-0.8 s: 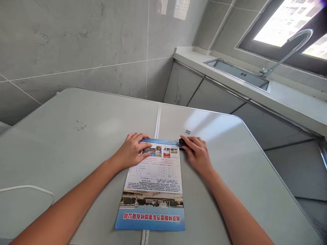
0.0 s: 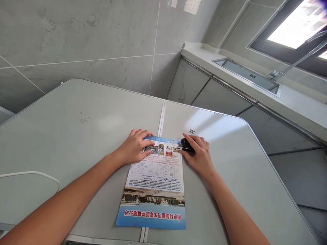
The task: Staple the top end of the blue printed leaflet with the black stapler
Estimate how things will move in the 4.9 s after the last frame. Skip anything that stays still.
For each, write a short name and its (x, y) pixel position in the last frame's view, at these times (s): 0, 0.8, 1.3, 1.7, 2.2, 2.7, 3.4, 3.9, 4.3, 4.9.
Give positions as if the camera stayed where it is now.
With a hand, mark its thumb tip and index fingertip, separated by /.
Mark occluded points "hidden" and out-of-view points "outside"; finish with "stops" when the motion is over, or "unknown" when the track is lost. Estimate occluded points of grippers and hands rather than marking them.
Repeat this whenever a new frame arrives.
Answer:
black stapler: (188, 146) (187, 144) (185, 144) (185, 144) (185, 144) (184, 144) (184, 144) (190, 144) (194, 139) (199, 140)
right hand: (182, 149)/(184, 134) (186, 146)/(181, 135) (186, 145)/(179, 136) (185, 145)/(178, 136) (185, 145)/(178, 136) (184, 145)/(178, 136) (184, 144)/(178, 137) (181, 145)/(174, 139) (196, 143)/(193, 132) (185, 144)/(182, 143)

